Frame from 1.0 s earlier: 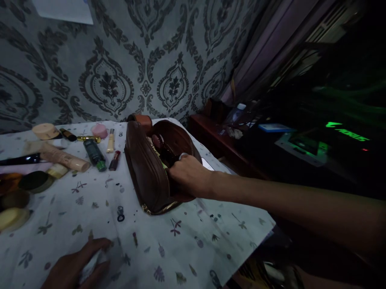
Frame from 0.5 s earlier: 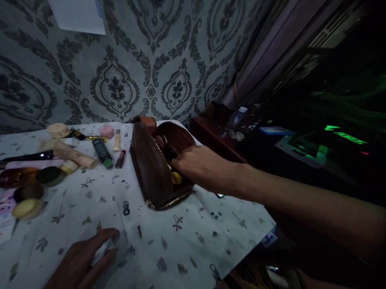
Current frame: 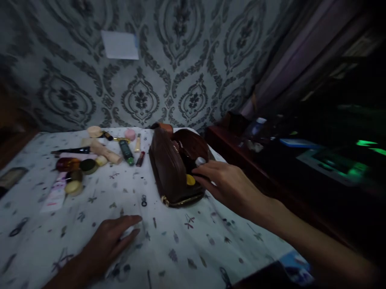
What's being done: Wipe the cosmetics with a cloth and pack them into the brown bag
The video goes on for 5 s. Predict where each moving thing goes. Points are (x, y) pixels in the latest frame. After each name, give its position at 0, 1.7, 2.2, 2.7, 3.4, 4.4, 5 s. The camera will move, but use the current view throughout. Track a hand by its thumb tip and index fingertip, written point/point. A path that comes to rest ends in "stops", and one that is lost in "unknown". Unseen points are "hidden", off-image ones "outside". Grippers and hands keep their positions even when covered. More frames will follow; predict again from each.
white wiping cloth: (128, 234) (46, 189) (49, 186) (62, 199) (93, 230) (106, 233) (94, 251)
foundation bottle with black cap: (10, 180) (10, 180) (10, 180) (7, 184) (123, 216) (130, 213) (125, 220)
left hand: (134, 234)/(142, 222) (48, 182)/(50, 192) (54, 183)/(54, 182) outside (112, 237)/(121, 210) (116, 199)/(124, 202) (121, 215)/(119, 217)

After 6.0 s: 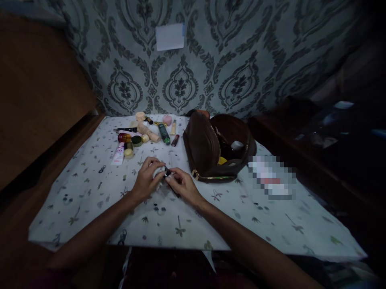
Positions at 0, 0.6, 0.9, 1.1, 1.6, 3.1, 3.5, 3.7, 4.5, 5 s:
white wiping cloth: (158, 174) (158, 172) (162, 169) (163, 170) (159, 172) (175, 183) (181, 187) (183, 189) (189, 187) (172, 177)
foundation bottle with black cap: (170, 178) (170, 181) (172, 181) (173, 178) (170, 179) (176, 171) (176, 171) (175, 171) (181, 170) (181, 167)
left hand: (164, 170)/(166, 166) (160, 169)/(167, 162) (163, 172)/(169, 159) (166, 177)/(175, 164) (158, 169)/(165, 163) (174, 186)/(180, 184) (177, 189)/(184, 188) (179, 192)/(185, 191) (179, 196)/(193, 186) (175, 183)/(175, 163)
right hand: (166, 178)/(165, 173) (169, 177)/(165, 174) (172, 173)/(169, 169) (173, 171)/(171, 169) (172, 172)/(170, 169) (176, 165)/(174, 169) unknown

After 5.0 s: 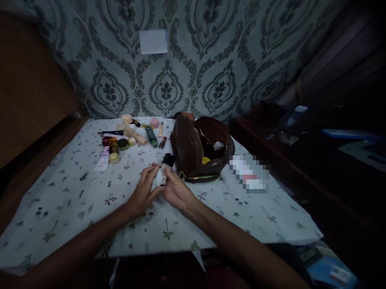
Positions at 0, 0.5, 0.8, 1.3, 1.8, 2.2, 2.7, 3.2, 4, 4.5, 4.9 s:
white wiping cloth: (158, 179) (154, 185) (154, 182) (155, 183) (161, 185) (188, 184) hidden hidden hidden (204, 189) (205, 188)
foundation bottle with black cap: (166, 169) (166, 171) (168, 171) (167, 172) (175, 176) (236, 141) (224, 149) (220, 153) hidden hidden hidden
left hand: (161, 186)/(161, 165) (155, 182)/(157, 172) (153, 183)/(158, 174) (150, 183)/(157, 174) (155, 187)/(164, 177) (187, 183)/(198, 166) (196, 188)/(211, 169) (192, 188)/(210, 169) stops
right hand: (164, 166)/(162, 164) (164, 169)/(164, 168) (167, 170)/(169, 168) (166, 169)/(169, 169) (168, 174)/(173, 173) (231, 142)/(238, 135) (221, 155)/(219, 148) (220, 161)/(215, 152) (225, 156)/(218, 156) (217, 150)/(223, 137) (220, 151)/(223, 138)

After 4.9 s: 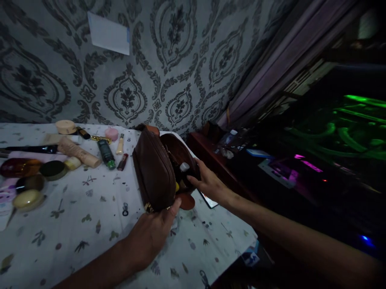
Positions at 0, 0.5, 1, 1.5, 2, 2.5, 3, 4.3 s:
white wiping cloth: (175, 223) hidden hidden hidden hidden hidden hidden (4, 186)
left hand: (156, 223)/(180, 199) (158, 227)/(180, 204) (186, 206)/(200, 185) (184, 208)/(198, 198) (172, 226)/(187, 214) (166, 239)/(172, 236) (166, 238)/(171, 237) outside/(1, 180)
right hand: (187, 174)/(188, 159) (192, 172)/(194, 153) (202, 175)/(195, 171) (202, 181)/(197, 178) (203, 186)/(193, 177) (193, 212)/(186, 204) (183, 223)/(176, 200) (101, 233)/(91, 238)

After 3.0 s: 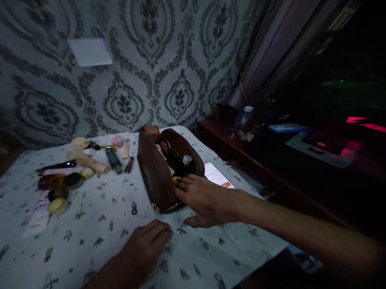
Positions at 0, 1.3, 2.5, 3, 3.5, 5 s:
white wiping cloth: hidden (41, 198) hidden hidden (86, 230) (111, 224)
pink and white cosmetic tube: (39, 215) (39, 215) hidden (96, 220) (111, 219) (114, 221)
left hand: (166, 238)/(174, 236) (35, 203)/(39, 194) unknown
right hand: (184, 222)/(177, 198) (109, 233)/(101, 237) (114, 240)/(104, 238) (103, 247)/(107, 210) (114, 215)/(116, 210) (112, 223)/(111, 215)

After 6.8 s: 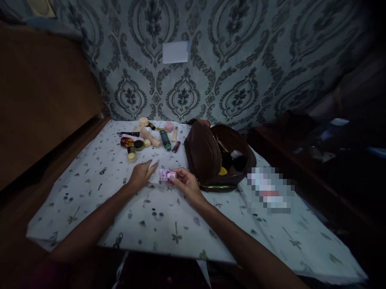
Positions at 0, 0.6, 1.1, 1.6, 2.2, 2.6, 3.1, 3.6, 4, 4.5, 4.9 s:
white wiping cloth: (153, 171) (166, 180) (162, 178) (160, 177) (161, 178) (159, 180) (157, 182) (155, 186) (159, 178) stops
pink and white cosmetic tube: (165, 175) (174, 176) (170, 177) (174, 198) (172, 193) stops
left hand: (157, 165)/(155, 170) (169, 184)/(170, 172) (167, 178)/(163, 181) (167, 177)/(171, 172) (167, 179)/(165, 181) (163, 171)/(163, 173) (165, 179)/(168, 173) (164, 175)/(160, 183) (167, 179)/(167, 179) (165, 179)/(166, 179) (164, 182)/(168, 175)
right hand: (170, 177)/(171, 174) (171, 175)/(173, 174) (169, 177)/(169, 176) (169, 187)/(166, 188) (161, 195)/(169, 191) (164, 192)/(171, 189) (168, 188)/(169, 186) (165, 191)/(169, 190) (167, 188)/(169, 188) stops

